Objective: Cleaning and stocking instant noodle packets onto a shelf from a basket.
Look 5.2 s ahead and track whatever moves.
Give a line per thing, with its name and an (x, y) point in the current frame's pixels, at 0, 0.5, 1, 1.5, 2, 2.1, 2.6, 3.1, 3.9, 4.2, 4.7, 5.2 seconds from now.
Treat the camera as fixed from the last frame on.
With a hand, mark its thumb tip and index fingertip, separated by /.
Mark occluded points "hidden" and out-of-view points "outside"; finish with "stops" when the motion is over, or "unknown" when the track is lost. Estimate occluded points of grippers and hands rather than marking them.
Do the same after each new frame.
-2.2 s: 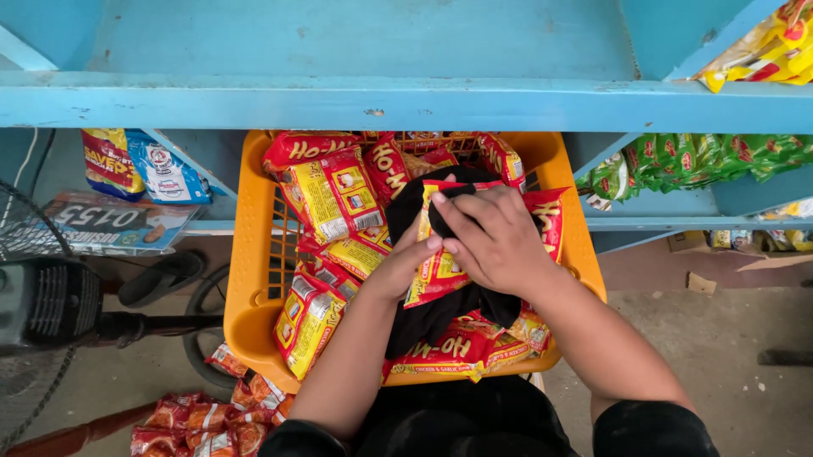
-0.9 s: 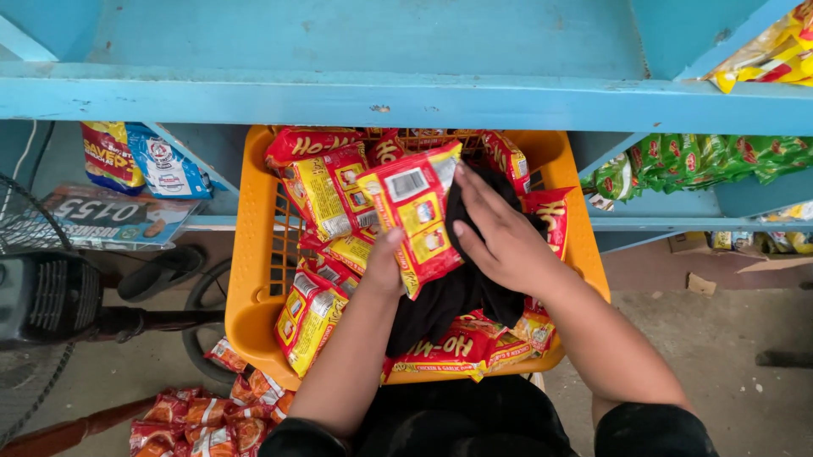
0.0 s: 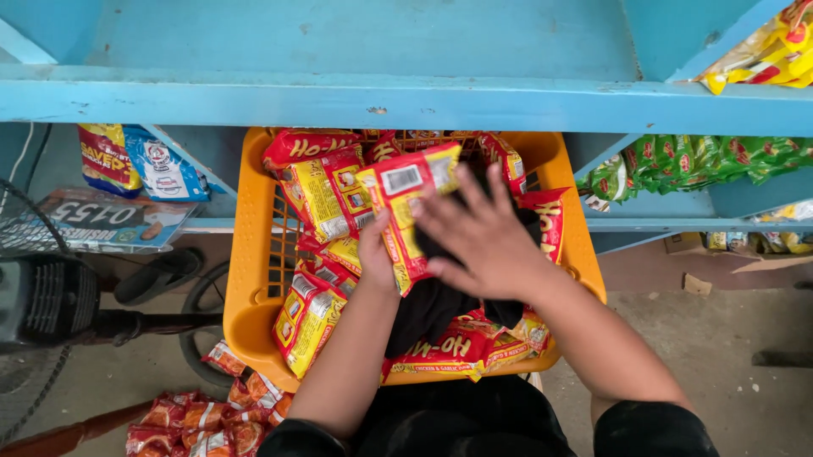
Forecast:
red and yellow Ho-Mi noodle packet: (414, 216) (426, 228) (406, 212) (420, 209) (432, 221) (439, 219) (440, 228) (439, 228) (429, 224) (390, 211) (454, 185) (447, 186)
left hand: (376, 214)/(404, 192) (386, 213)/(416, 196) (364, 204)/(390, 182) (381, 205)/(404, 194) (389, 202)/(425, 192) (396, 203)/(431, 195) (393, 201)/(438, 188) (391, 200)/(436, 188) (376, 204)/(416, 192) (334, 211)/(370, 185) (367, 218)/(380, 172) (410, 225)/(404, 197)
right hand: (429, 268)/(414, 209) (458, 225)/(454, 163) (431, 263)/(411, 219) (412, 268)/(390, 234) (419, 265)/(413, 207) (414, 273)/(401, 218) (418, 269)/(404, 216) (423, 272)/(409, 225) (485, 192)/(481, 145) (465, 234)/(425, 214) (483, 233)/(493, 210) (492, 209)/(483, 210)

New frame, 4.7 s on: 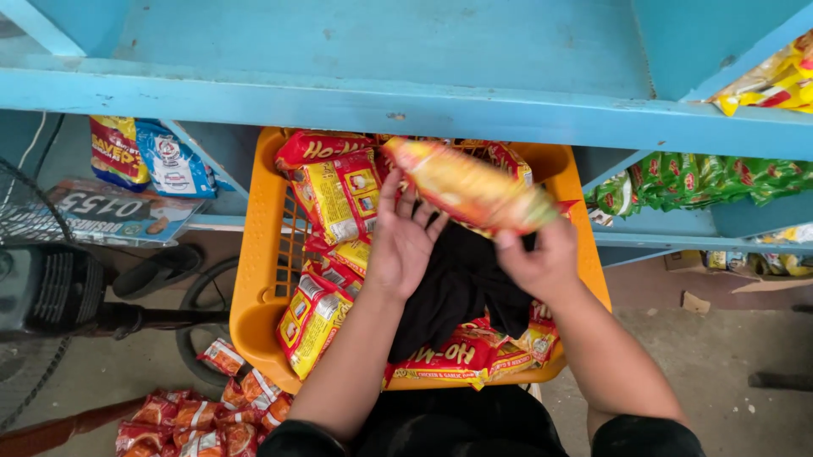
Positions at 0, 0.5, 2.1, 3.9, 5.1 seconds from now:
red and yellow Ho-Mi noodle packet: (470, 188) (462, 189) outside outside outside
left hand: (383, 216)/(397, 172) (422, 226)/(417, 198) (476, 231)/(481, 203) (422, 231)/(430, 218) unknown
right hand: (496, 236)/(507, 214) (506, 213)/(498, 214) outside outside (515, 122)/(508, 93)

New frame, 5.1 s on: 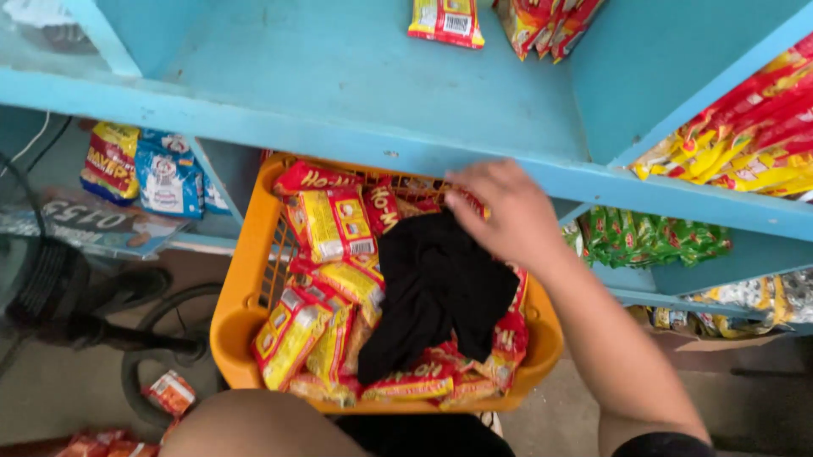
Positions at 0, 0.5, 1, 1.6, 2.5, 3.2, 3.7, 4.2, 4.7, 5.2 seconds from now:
red and yellow Ho-Mi noodle packet: (446, 18) outside outside outside outside outside outside outside outside outside
right hand: (451, 200)/(446, 179) (437, 18)/outside outside outside (499, 14)/outside (529, 2)/outside (538, 10)/outside (525, 22)/outside (528, 9)/outside outside

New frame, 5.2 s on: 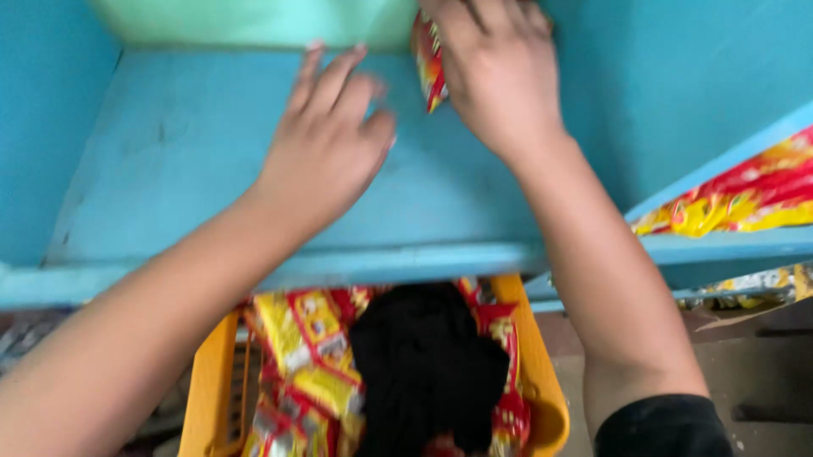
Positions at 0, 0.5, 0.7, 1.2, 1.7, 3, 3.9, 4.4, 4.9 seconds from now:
black cloth: (426, 368) (426, 368) (426, 368) (428, 351) (410, 419) (415, 393) (416, 398) (415, 404) (418, 415)
red and yellow Ho-Mi noodle packet: (282, 434) (282, 434) (282, 434) (296, 440) (387, 387) outside outside stops
left hand: (382, 139)/(381, 113) (368, 426)/(348, 374) (352, 439)/(301, 399) outside/(271, 433) (362, 434)/(376, 404) outside outside stops
right hand: (434, 42)/outside (431, 388)/(423, 328) (448, 372)/(449, 343) (501, 329)/(509, 319) outside (428, 454)/(412, 438) outside outside outside

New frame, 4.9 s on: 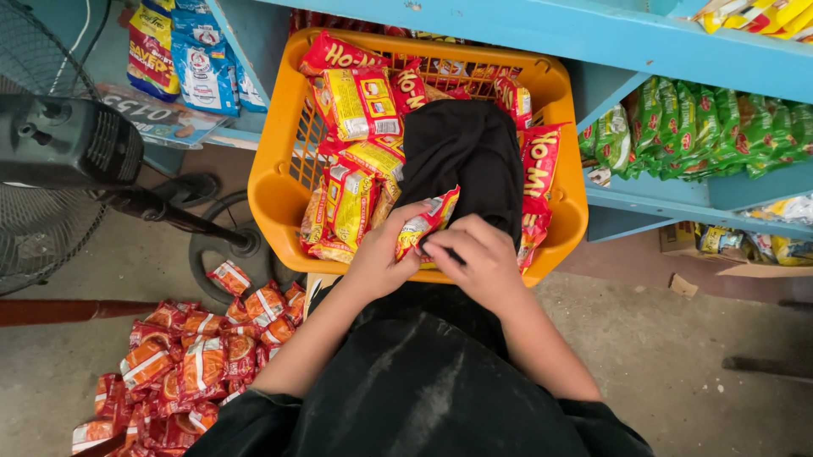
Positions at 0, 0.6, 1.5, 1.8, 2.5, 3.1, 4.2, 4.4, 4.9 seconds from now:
red and yellow Ho-Mi noodle packet: (426, 223) (421, 224) (422, 236) (423, 229) (426, 221) (424, 221) (411, 231) (412, 236) (415, 236)
left hand: (419, 253)/(427, 205) (427, 250)/(423, 211) (433, 241)/(438, 224) (411, 221)/(423, 223) (397, 220)/(417, 235) (401, 233)/(421, 237) (380, 217)/(417, 224) (386, 219)/(424, 236) (384, 219)/(418, 238)
right hand: (434, 239)/(435, 237) (448, 221)/(449, 220) (453, 214)/(449, 213) (454, 219)/(457, 210) (419, 235)/(416, 224) (414, 232)/(413, 220) (456, 217)/(456, 209) (442, 215)/(445, 212) (469, 200)/(468, 180)

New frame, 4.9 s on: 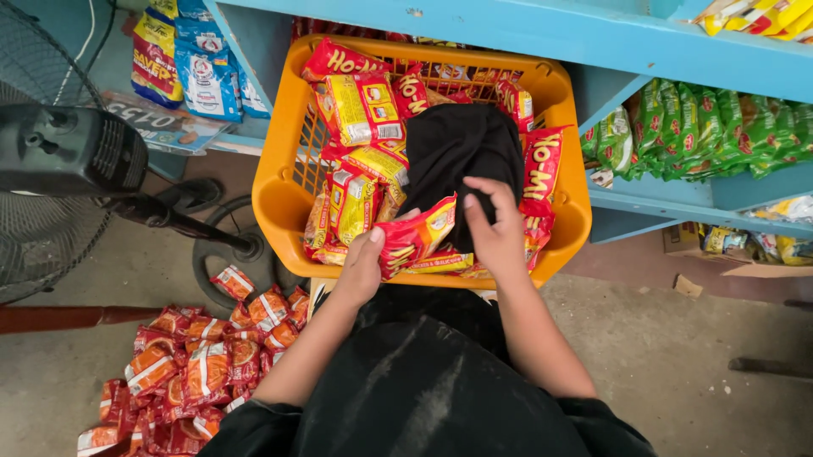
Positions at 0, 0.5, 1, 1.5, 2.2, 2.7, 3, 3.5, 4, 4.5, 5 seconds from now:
red and yellow Ho-Mi noodle packet: (415, 236) (417, 239) (424, 241) (411, 230) (426, 230) (429, 225) (427, 234) (426, 234) (428, 223) (418, 215) (418, 209)
left hand: (385, 219)/(419, 238) (386, 219)/(417, 241) (395, 222)/(423, 249) (376, 208)/(413, 225) (428, 250)/(423, 218) (420, 243)/(426, 219) (434, 246)/(439, 219) (431, 245)/(434, 219) (414, 235)/(413, 198) (398, 230)/(395, 199) (405, 228)/(400, 197)
right hand: (468, 200)/(467, 180) (467, 210)/(451, 183) (464, 208)/(465, 227) (523, 181)/(485, 176) (478, 192)/(475, 207) (433, 239)/(448, 192) (455, 213)/(456, 213) (439, 222)/(442, 202) (503, 194)/(503, 184) (484, 185)/(492, 182) (442, 205)/(447, 198)

